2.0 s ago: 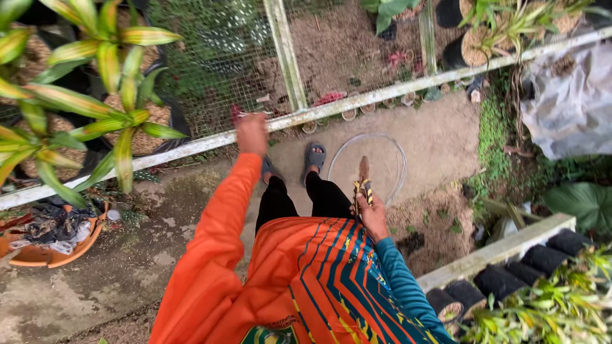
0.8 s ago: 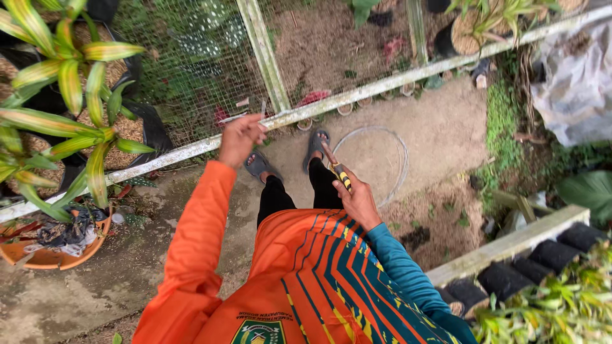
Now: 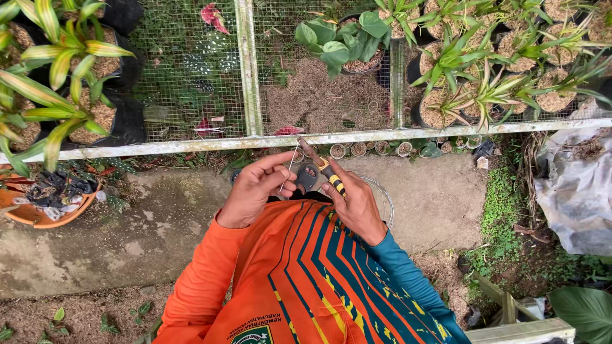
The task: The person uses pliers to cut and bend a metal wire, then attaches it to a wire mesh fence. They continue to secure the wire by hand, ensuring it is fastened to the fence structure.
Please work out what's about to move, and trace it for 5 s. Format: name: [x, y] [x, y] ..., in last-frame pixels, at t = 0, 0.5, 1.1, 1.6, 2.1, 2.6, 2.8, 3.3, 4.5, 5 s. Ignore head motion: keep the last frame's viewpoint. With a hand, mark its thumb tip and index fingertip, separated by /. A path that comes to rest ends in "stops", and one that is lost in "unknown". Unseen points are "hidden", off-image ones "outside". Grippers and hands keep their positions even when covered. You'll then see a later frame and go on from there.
rusty pliers with yellow-black handles: [322, 165] [327, 176] [300, 176] [286, 177] [286, 179] [302, 201] [305, 210] [310, 220] [312, 204] [313, 200]
short piece of metal wire: [290, 167] [295, 155] [269, 154] [251, 153] [250, 153] [269, 171] [272, 182] [276, 196] [278, 168] [277, 169]
left hand: [283, 173]/[291, 155] [290, 161]/[296, 163] [263, 156]/[269, 157] [246, 155]/[250, 154] [244, 153]/[250, 150] [262, 172]/[270, 160] [266, 185]/[277, 173] [271, 200]/[279, 189] [269, 171]/[277, 165] [269, 176]/[275, 165]
right hand: [323, 186]/[329, 158] [325, 197]/[332, 167] [300, 196]/[307, 163] [287, 196]/[292, 162] [281, 199]/[293, 172] [298, 221]/[300, 202] [302, 228]/[307, 234] [314, 238]/[314, 245] [312, 221]/[307, 221] [312, 218]/[309, 210]

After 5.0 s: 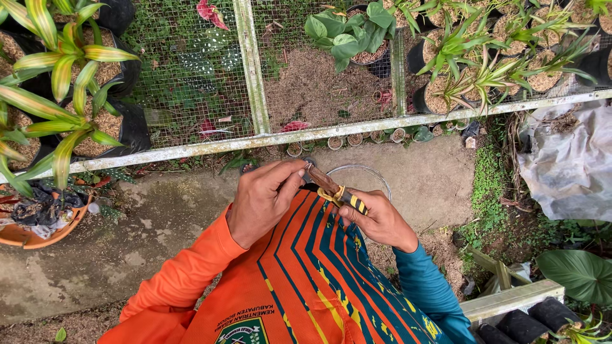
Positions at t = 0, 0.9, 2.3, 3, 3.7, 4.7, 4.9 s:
rusty pliers with yellow-black handles: [337, 193] [331, 199] [327, 190] [328, 187] [314, 181] [309, 182] [309, 183]
short piece of metal wire: [307, 166] [304, 178] [306, 157] [305, 161] hidden [284, 139] [286, 140]
left hand: [300, 173]/[304, 162] [298, 185]/[301, 175] [304, 162]/[300, 163] [305, 176]/[298, 164] [299, 169]/[298, 162] [277, 128]/[275, 124] [283, 134]/[281, 130]
right hand: [339, 210]/[333, 203] [339, 212]/[331, 193] [326, 207]/[319, 204] [328, 204]/[328, 210] [317, 196]/[317, 210] [309, 194]/[305, 199] [310, 195]/[304, 198]

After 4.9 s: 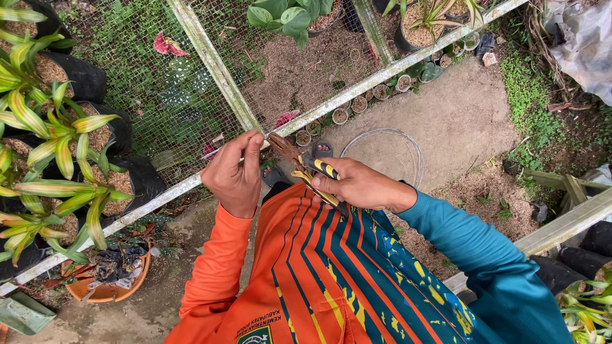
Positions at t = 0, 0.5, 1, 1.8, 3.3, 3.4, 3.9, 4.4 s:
rusty pliers with yellow-black handles: [308, 169] [312, 151] [314, 142] [329, 153] [351, 148] [351, 148] [346, 154] [336, 167]
short piece of metal wire: [264, 138] [270, 137] [273, 135] [285, 141] [316, 138] [316, 138] [308, 145] [292, 152]
left hand: [258, 133]/[256, 130] [267, 145]/[262, 141] [270, 142]/[268, 137] [282, 149]/[281, 144] [313, 146]/[309, 141] [312, 147]/[309, 141] [307, 154]/[307, 143] [290, 163]/[286, 157]
right hand: [312, 180]/[309, 185] [317, 171]/[317, 160] [342, 161]/[330, 123] [350, 173]/[343, 140] [377, 167]/[365, 133] [376, 167]/[366, 136] [357, 168]/[354, 148] [342, 181]/[345, 187]

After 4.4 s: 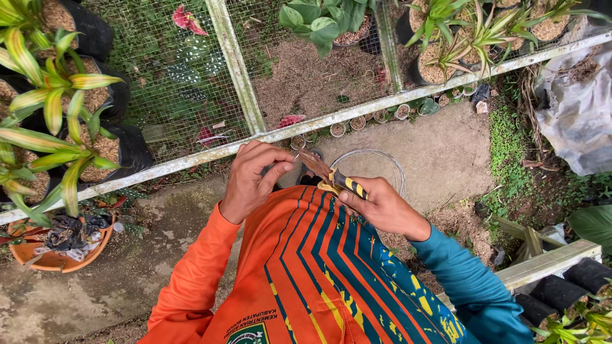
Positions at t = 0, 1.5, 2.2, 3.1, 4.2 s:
rusty pliers with yellow-black handles: [334, 180] [270, 212] [306, 141] [342, 139] [311, 165]
short piece of metal wire: [295, 157] hidden [281, 155] [307, 160] [276, 145]
left hand: [292, 166]/[289, 160] [222, 163]/[219, 154] [278, 157]/[275, 151] [302, 172]/[308, 164] [268, 157]/[266, 151]
right hand: [337, 195]/[338, 201] [279, 232]/[270, 211] [292, 164]/[294, 153] [343, 153]/[337, 143] [314, 182]/[318, 160]

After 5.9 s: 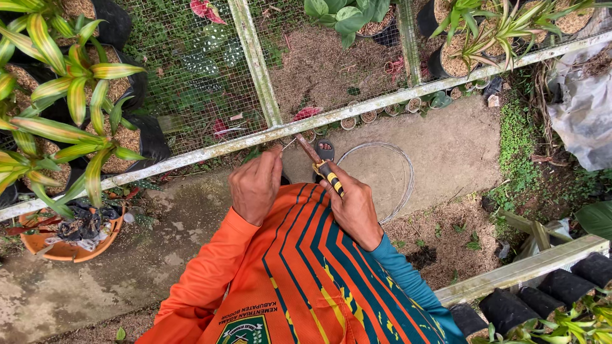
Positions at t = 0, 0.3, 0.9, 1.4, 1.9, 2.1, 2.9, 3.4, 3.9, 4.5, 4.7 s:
rusty pliers with yellow-black handles: [320, 165] [330, 163] [351, 170] [365, 177] [364, 167] [366, 166] [355, 149] [349, 154] [337, 160] [322, 165] [320, 165]
short piece of metal wire: [288, 145] [299, 143] [314, 145] [325, 144] [332, 136] [332, 135] [328, 135] [324, 140] [312, 142] [293, 148] [292, 147]
left hand: [279, 155]/[278, 154] [290, 155]/[289, 146] [309, 149]/[303, 153] [319, 148]/[318, 151] [324, 142]/[323, 141] [326, 141]/[326, 139] [316, 142]/[324, 145] [310, 144]/[316, 149] [301, 148]/[308, 154] [288, 158]/[286, 146] [289, 161]/[287, 151]
right hand: [322, 183]/[327, 162] [334, 180]/[337, 162] [366, 176]/[350, 183] [382, 176]/[370, 198] [383, 174]/[361, 171] [386, 174]/[361, 175] [354, 172]/[354, 136] [345, 177]/[346, 143] [334, 180]/[336, 150] [318, 183]/[318, 156] [316, 183]/[318, 157]

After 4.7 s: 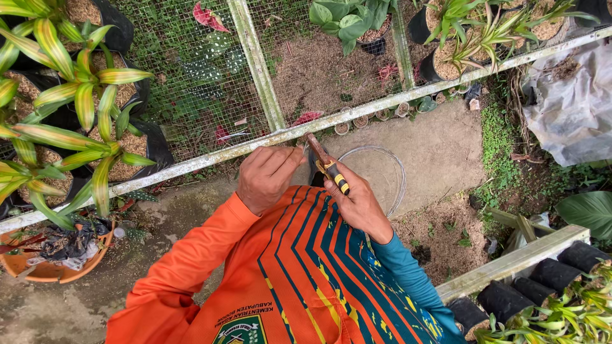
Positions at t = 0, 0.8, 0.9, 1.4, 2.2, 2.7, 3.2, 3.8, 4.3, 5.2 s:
rusty pliers with yellow-black handles: [328, 164] [324, 164] [323, 162] [332, 158] [356, 153] [369, 151] [373, 150] [368, 150] [369, 147] [309, 121]
short piece of metal wire: [305, 146] [295, 135] [295, 134] [311, 128] hidden hidden hidden hidden hidden [279, 177]
left hand: [302, 160]/[301, 150] [285, 130]/[281, 137] [287, 132]/[282, 137] [305, 131]/[300, 132] [341, 135]/[337, 134] [351, 141]/[349, 137] [354, 143]/[350, 145] [359, 133]/[351, 139] [338, 124]/[330, 132] [273, 177]/[274, 173]
right hand: [326, 182]/[326, 157] [323, 185]/[326, 165] [324, 184]/[328, 164] [333, 176]/[324, 157] [362, 170]/[352, 159] [377, 166]/[369, 150] [382, 166]/[376, 145] [387, 170]/[383, 136] [374, 163]/[364, 143] [300, 128]/[294, 100]

